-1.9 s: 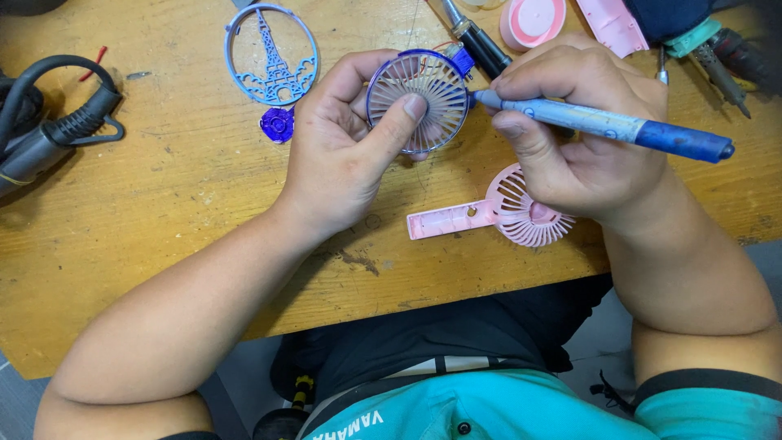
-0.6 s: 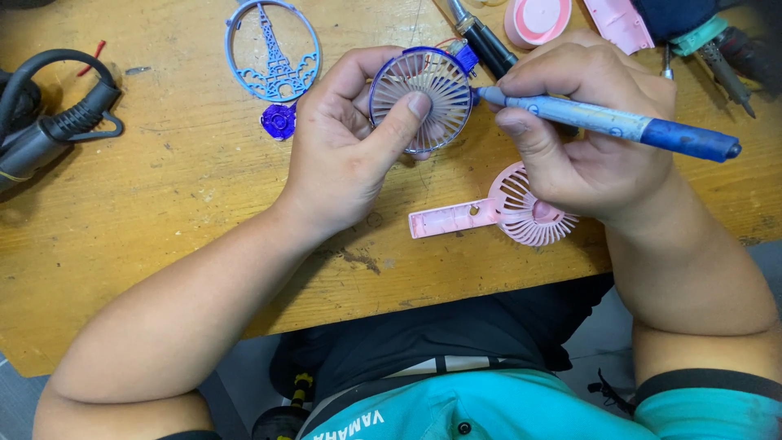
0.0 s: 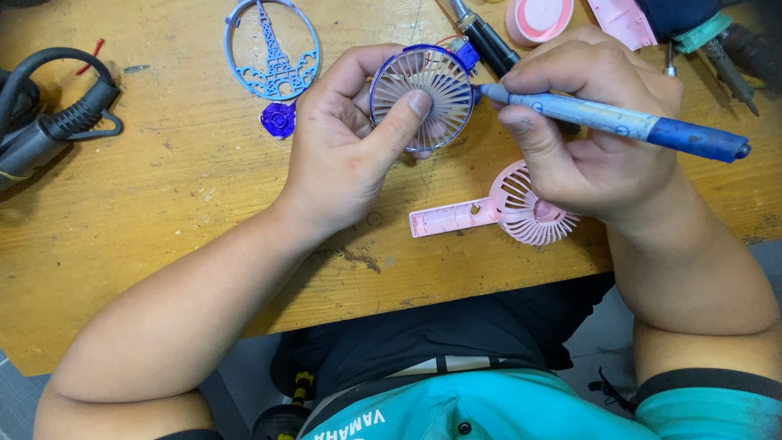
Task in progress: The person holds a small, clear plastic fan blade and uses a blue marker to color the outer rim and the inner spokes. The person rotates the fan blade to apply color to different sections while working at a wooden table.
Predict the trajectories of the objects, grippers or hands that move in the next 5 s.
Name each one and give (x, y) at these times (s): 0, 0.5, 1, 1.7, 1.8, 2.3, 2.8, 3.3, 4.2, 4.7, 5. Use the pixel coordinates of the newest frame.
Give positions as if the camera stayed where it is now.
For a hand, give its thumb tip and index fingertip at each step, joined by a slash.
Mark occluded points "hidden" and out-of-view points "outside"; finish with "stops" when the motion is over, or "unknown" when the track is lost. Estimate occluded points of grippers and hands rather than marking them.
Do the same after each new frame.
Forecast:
clear round fan grille with blue rim: (422, 98) (421, 98) (422, 97) (421, 97) (421, 98) (422, 97) (421, 96) (421, 98) (440, 145) (447, 150) (446, 163)
blue marker pen: (612, 121) (609, 120) (609, 121) (608, 121) (608, 124) (611, 122) (613, 123) (614, 124) (668, 164) (651, 245) (638, 250)
left hand: (424, 98)/(414, 64) (423, 99)/(413, 64) (423, 97)/(416, 65) (422, 99)/(415, 64) (423, 98)/(414, 63) (423, 97)/(414, 63) (422, 97)/(415, 61) (422, 97)/(414, 62) (431, 158)/(412, 132) (435, 168)/(434, 135) (446, 179)/(445, 157)
right hand: (503, 102)/(514, 80) (501, 100)/(514, 83) (502, 104)/(516, 81) (501, 106)/(514, 82) (501, 106)/(514, 84) (502, 106)/(517, 83) (502, 106)/(517, 83) (501, 106)/(518, 82) (586, 161)/(598, 119) (558, 221)/(587, 190) (551, 232)/(574, 199)

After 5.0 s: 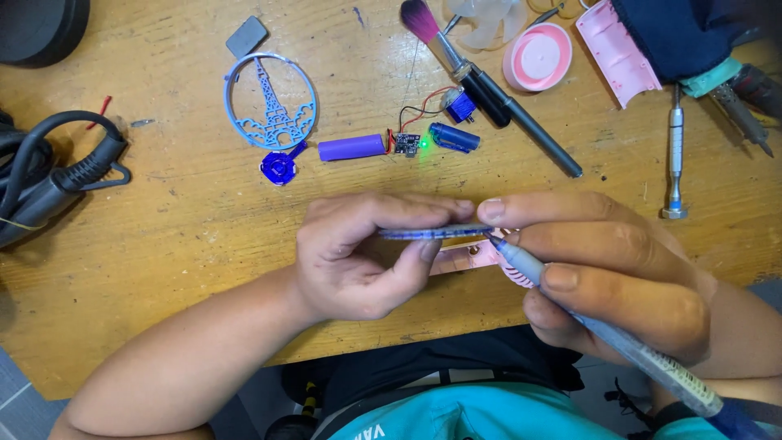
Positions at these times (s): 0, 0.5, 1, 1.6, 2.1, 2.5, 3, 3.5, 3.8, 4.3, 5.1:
clear round fan grille with blue rim: (435, 232) (433, 221) (436, 220) (435, 222) (435, 221) (435, 208) (406, 167) stops
blue marker pen: (626, 342) (594, 318) (590, 296) (591, 297) (594, 297) (621, 264) (632, 183) (600, 202) (593, 205) stops
left hand: (436, 244)/(435, 223) (437, 239)/(445, 181) (438, 238)/(445, 183) (440, 238)/(449, 182) (440, 236)/(450, 180) (435, 226)/(439, 182) (410, 165)/(414, 159) stops
right hand: (541, 308)/(561, 284) (507, 273)/(525, 252) (502, 256)/(516, 234) (502, 257)/(517, 235) (506, 254)/(520, 232) (534, 236)/(538, 202) (514, 168)/(519, 142) (493, 188)/(495, 154) (493, 189)/(496, 154) (490, 195)/(495, 158) (490, 194)/(495, 158)

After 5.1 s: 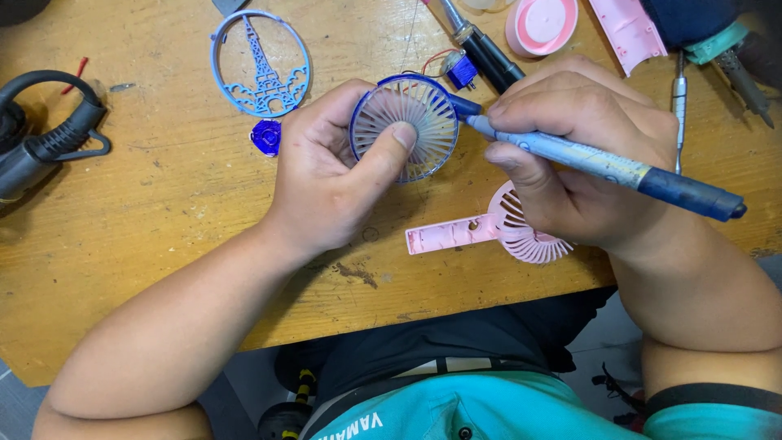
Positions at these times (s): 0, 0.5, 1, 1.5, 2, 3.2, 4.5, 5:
blue marker pen: (604, 165) (604, 162) (600, 155) (590, 141) (593, 155) (597, 165) (618, 147) (618, 157)
right hand: (494, 153)/(499, 117) (495, 151)/(497, 120) (489, 143)/(493, 116) (494, 139)/(502, 118) (487, 151)/(493, 125) (484, 156)/(494, 131) (513, 135)/(520, 118) (502, 141)/(510, 121)

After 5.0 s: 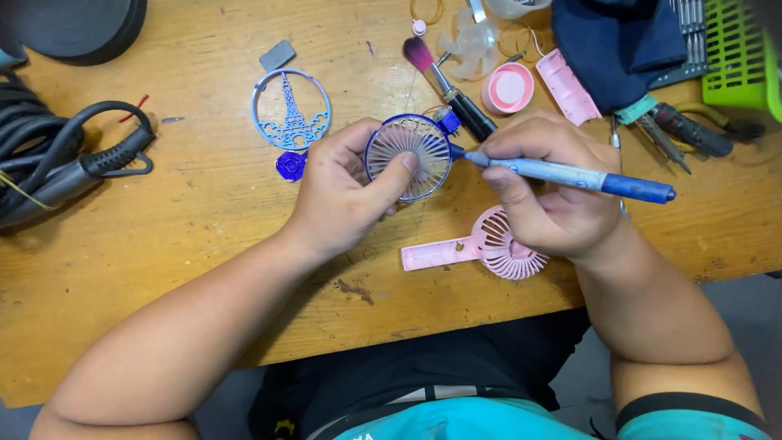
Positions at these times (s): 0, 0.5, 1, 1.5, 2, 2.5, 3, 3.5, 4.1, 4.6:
blue marker pen: (569, 176) (556, 184) (557, 184) (557, 189) (564, 183) (562, 184) (555, 190) stops
right hand: (485, 165)/(490, 151) (474, 176)/(480, 158) (474, 177)/(479, 158) (474, 182)/(479, 163) (478, 173)/(484, 154) (476, 175)/(482, 155) (473, 185)/(477, 166) (471, 189)/(476, 169) (471, 191)/(475, 171) (474, 182)/(479, 161)

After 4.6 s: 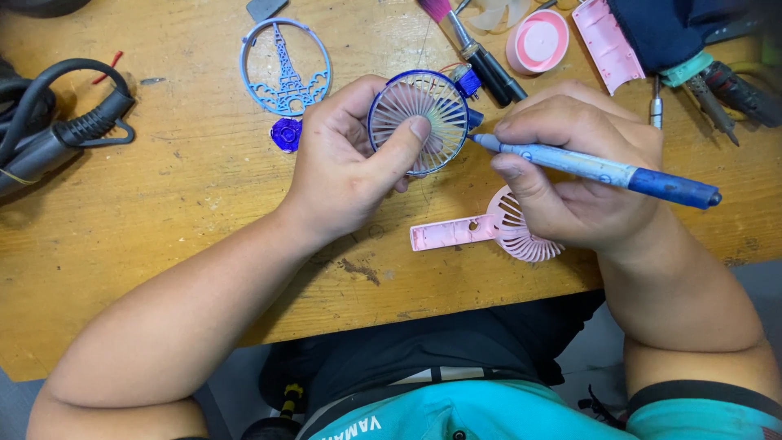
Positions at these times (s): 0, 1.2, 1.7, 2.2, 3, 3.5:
clear round fan grille with blue rim: (418, 122) (417, 122) (417, 121) (417, 119) (434, 130) (531, 80)
blue marker pen: (594, 169) (586, 175) (586, 174) (585, 175) (606, 133) (674, 99)
left hand: (424, 122)/(424, 119) (425, 120)/(422, 117) (423, 121)/(420, 111) (423, 121)/(419, 106) (437, 142)/(427, 121) (410, 133)/(412, 83)
right hand: (495, 157)/(502, 131) (489, 167)/(495, 140) (489, 166)/(494, 139) (490, 167)/(495, 141) (545, 121)/(554, 84) (583, 74)/(623, 27)

